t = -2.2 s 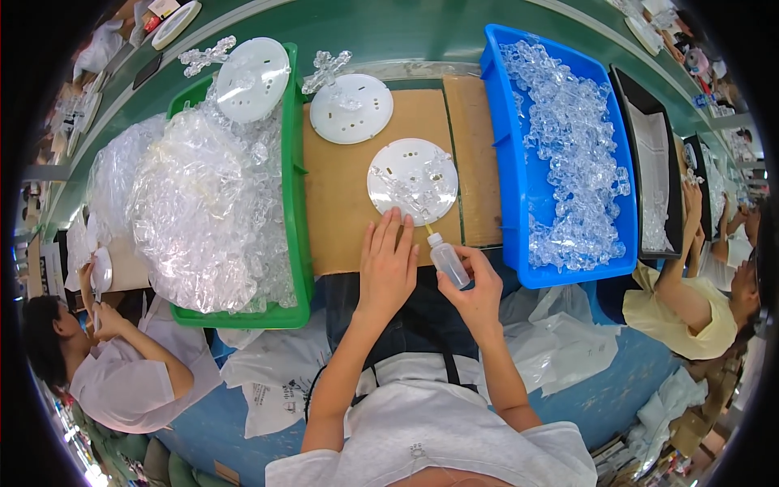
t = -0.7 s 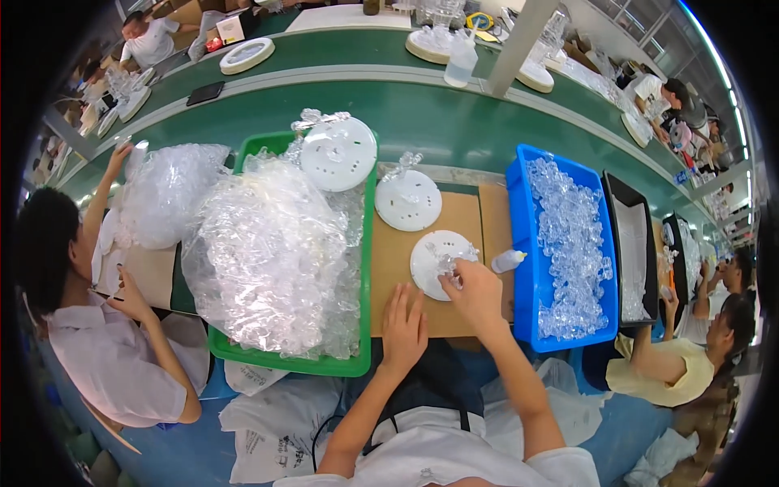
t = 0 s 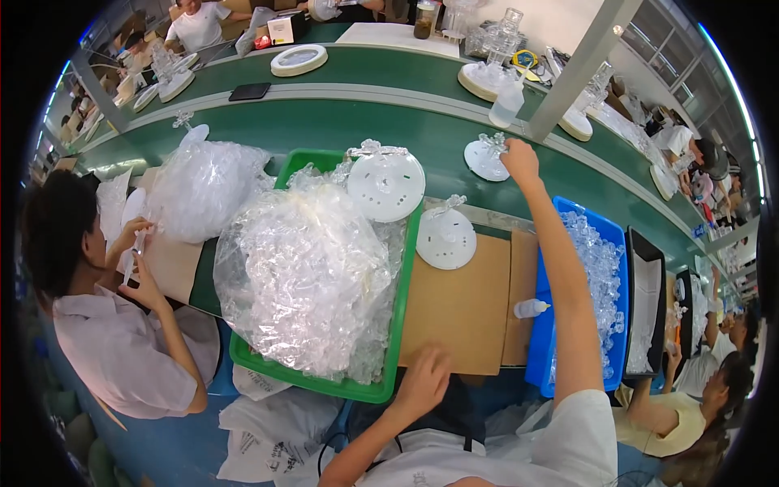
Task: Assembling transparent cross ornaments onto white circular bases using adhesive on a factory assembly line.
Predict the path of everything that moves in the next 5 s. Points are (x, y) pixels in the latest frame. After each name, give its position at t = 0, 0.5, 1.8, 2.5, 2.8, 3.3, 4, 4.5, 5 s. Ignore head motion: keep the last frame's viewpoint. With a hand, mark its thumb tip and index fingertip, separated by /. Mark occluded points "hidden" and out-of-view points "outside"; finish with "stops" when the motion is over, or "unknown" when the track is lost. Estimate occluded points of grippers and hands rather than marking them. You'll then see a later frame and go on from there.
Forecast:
white round base with clear cross: (489, 159) (575, 227) stops
white round base with clear cross: (446, 237) (465, 267) (445, 322) (460, 301) (465, 300) (467, 314) (468, 321) (451, 316) (451, 316)
small clear plastic figurine: hidden hidden (419, 300) (490, 326) (489, 322) (488, 330) (492, 336) (445, 323) (435, 322)
left hand: (446, 372)/(453, 353) outside (413, 394)/(424, 369) (444, 319)/(422, 293) (442, 310)/(418, 288) (460, 335)/(448, 306) (468, 352)/(465, 329) (438, 367)/(412, 335) (442, 373)/(442, 353)
right hand: (500, 156)/(499, 145) (471, 251)/(462, 241) (439, 319)/(432, 306) (495, 320)/(495, 316) (490, 317)/(492, 313) (488, 331)/(490, 323) (479, 345)/(492, 327) (438, 329)/(448, 315) (396, 161)/(396, 131)

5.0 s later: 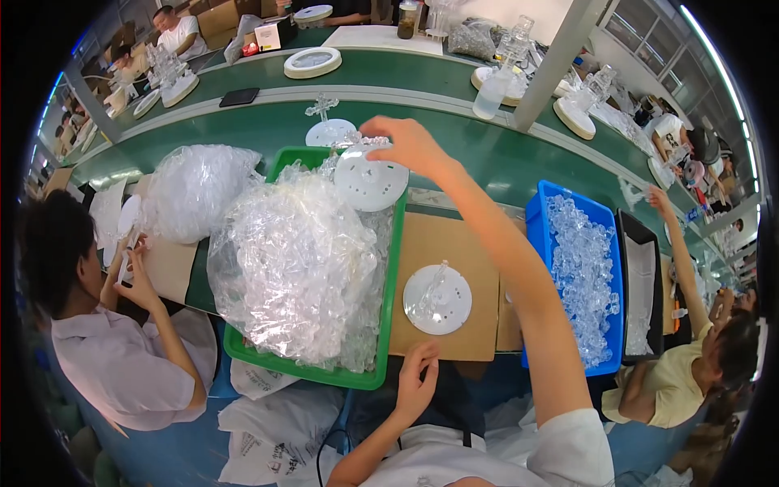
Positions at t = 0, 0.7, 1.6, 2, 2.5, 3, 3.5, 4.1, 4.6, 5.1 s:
white round base with clear cross: (370, 177) (465, 227) (465, 227) (465, 227) (473, 266) (464, 282) (479, 293) (484, 294) (496, 296) (497, 295)
small clear plastic figurine: hidden hidden (437, 147) (480, 183) (543, 245) (526, 293) (511, 318) stops
left hand: (432, 361)/(430, 342) (428, 362)/(432, 351) (438, 370)/(446, 363) (459, 374)/(468, 366) (457, 290)/(434, 256) (469, 315)/(457, 287) (491, 341)/(487, 313) (494, 342)/(491, 311) (499, 344)/(501, 323) (498, 343)/(491, 309)
right hand: (371, 153)/(370, 125) (487, 193)/(479, 176) (416, 147)/(420, 148) (485, 192)/(487, 176) (528, 244)/(520, 231) (527, 292)/(524, 280) (505, 321)/(519, 304) (517, 336)/(522, 319) stops

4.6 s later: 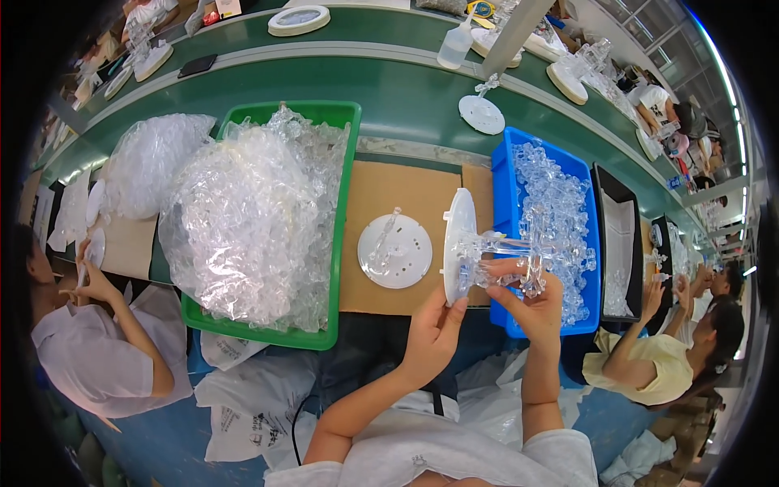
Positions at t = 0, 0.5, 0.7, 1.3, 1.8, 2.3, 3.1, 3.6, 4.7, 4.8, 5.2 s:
white round base with clear cross: (460, 246) (460, 245) (465, 245) (477, 247) (487, 247) (480, 248) (314, 195) (326, 245) (443, 256) (444, 255) (452, 249)
white round base with clear cross: (481, 114) (481, 114) (481, 114) (481, 114) (481, 114) (481, 114) (569, 140) (395, 158) (394, 178) stops
small clear plastic figurine: (484, 275) (478, 275) (480, 278) (485, 286) (493, 286) (497, 281) (277, 213) (292, 271) (468, 288) stops
left hand: (462, 298)/(464, 275) (461, 297)/(453, 260) (460, 298)/(453, 256) (457, 299)/(457, 259) (465, 294)/(469, 258) (459, 287)/(458, 264) (288, 231)/(261, 213) (304, 290)/(276, 264) (443, 315)/(429, 279) (442, 316)/(430, 280) (444, 304)/(441, 277)
right hand: (489, 291)/(491, 269) (486, 290)/(489, 273) (483, 299)/(491, 279) (481, 305)/(493, 291) (486, 308)/(508, 287) (516, 287)/(527, 275) (575, 126)/(575, 126) (402, 145)/(395, 135) (468, 305)/(482, 275) (468, 305)/(481, 278) (460, 301)/(475, 278)

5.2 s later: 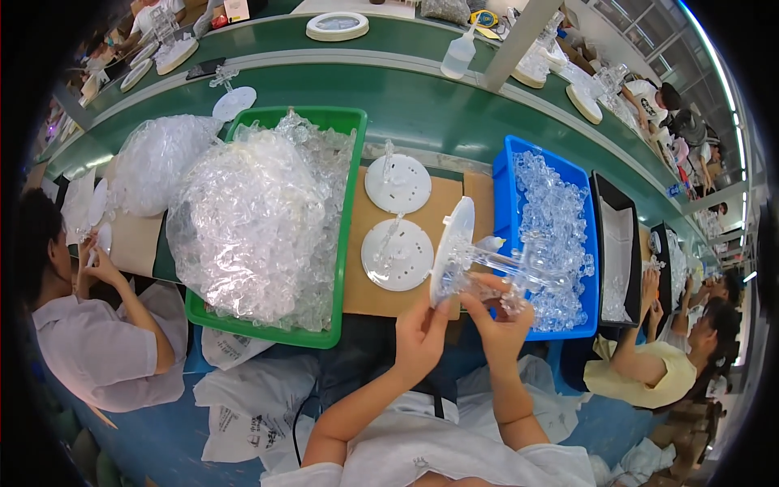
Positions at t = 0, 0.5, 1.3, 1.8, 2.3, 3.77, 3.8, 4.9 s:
white round base with clear cross: (453, 252) (460, 224) (457, 186) stops
white round base with clear cross: (234, 103) (234, 103) (234, 103) (234, 103) (234, 103) (234, 103) (234, 103) (393, 69)
small clear plastic figurine: (470, 285) (446, 236) (448, 192) stops
small clear plastic figurine: hidden hidden hidden hidden (442, 306) (404, 275) stops
left hand: (445, 305)/(442, 279) (445, 242)/(441, 226) (436, 285)/(434, 255) (380, 314)/(387, 307) (425, 327)/(426, 301) (393, 313)/(395, 290) (393, 313)/(395, 290) (402, 314)/(403, 290)
right hand: (460, 302)/(475, 280) (492, 199)/(488, 166) (470, 163)/(454, 153) (512, 200)/(515, 191) (449, 309)/(445, 283) (421, 278)/(407, 269) (420, 278)/(408, 269) (419, 51)/(415, 46)

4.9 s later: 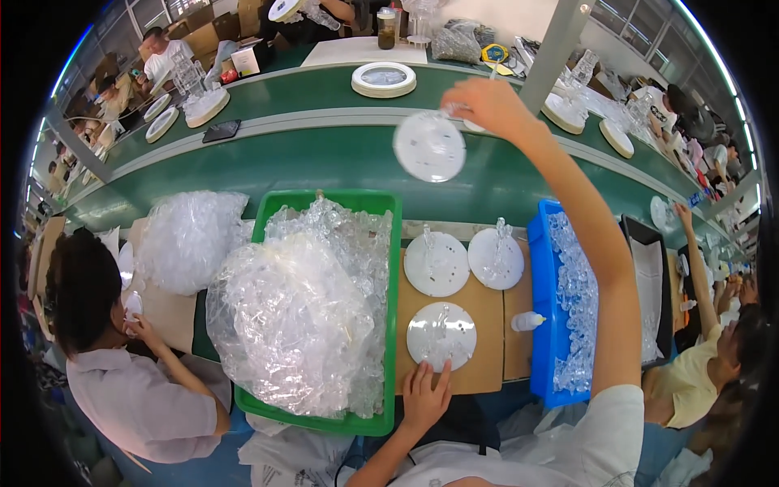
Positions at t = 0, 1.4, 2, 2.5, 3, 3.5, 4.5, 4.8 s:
white round base with clear cross: (441, 337) (441, 337) (441, 337) (441, 337) (441, 337) (441, 337) (461, 320) (467, 320)
white round base with clear cross: (430, 146) (360, 227) stops
small glue bottle with yellow nozzle: (526, 321) (526, 321) (501, 387) (495, 381) (503, 380) (507, 378) (512, 378) (500, 381)
small clear plastic figurine: (425, 347) (425, 347) (425, 347) (425, 347) (425, 347) (425, 347) (446, 330) (453, 332)
small clear plastic figurine: (443, 353) (443, 353) (443, 353) (443, 353) (443, 353) (443, 353) (476, 320) (482, 321)
left hand: (447, 384)/(449, 363) (441, 379)/(440, 357) (459, 382)/(455, 359) (462, 380)/(459, 357) (471, 378)/(472, 350) (451, 376)/(460, 359) (468, 371)/(474, 335) (444, 372)/(453, 346)
right hand: (452, 117)/(447, 110) (508, 340)/(535, 328) (489, 388)/(501, 378) (480, 384)/(492, 373) (485, 384)/(496, 372) (489, 383)/(501, 373) (494, 383)/(506, 371) (485, 385)/(496, 375)

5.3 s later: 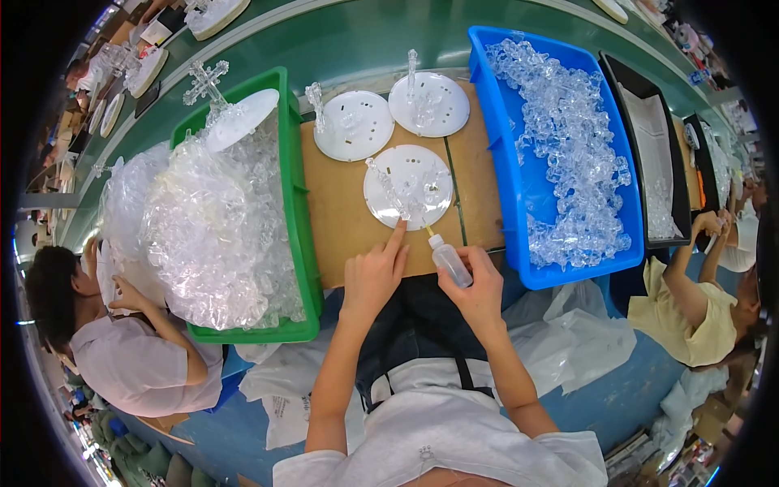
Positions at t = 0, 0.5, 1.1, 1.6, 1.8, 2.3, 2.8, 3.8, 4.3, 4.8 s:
white round base with clear cross: (408, 187) (408, 186) (408, 187) (406, 190) (379, 184) (349, 15) (420, 5) stops
white round base with clear cross: (428, 105) (428, 105) (428, 105) (428, 105) (428, 105) (428, 105) (428, 105) (384, 235) (381, 223) (384, 223)
small glue bottle with yellow nozzle: (449, 261) (438, 262) (447, 263) (472, 204) stops
small clear plastic figurine: hidden hidden hidden hidden hidden hidden hidden (497, 156) (421, 238) (399, 239)
left hand: (405, 250)/(404, 218) (402, 249)/(404, 217) (390, 250)/(388, 219) (386, 187)/(369, 160) (348, 156)/(338, 136) outside (412, 17)/(378, 29) (348, 221)/(351, 196) (359, 252)/(355, 228) (389, 292)/(388, 271)
right hand: (443, 269)/(457, 257) (434, 271)/(447, 256) (442, 270)/(455, 258) (456, 217)/(479, 194) (457, 206)/(480, 185) (455, 223)/(490, 193) (590, 216)/(564, 206) (503, 158)/(501, 123) (423, 253)/(421, 225) (409, 246)/(410, 232)

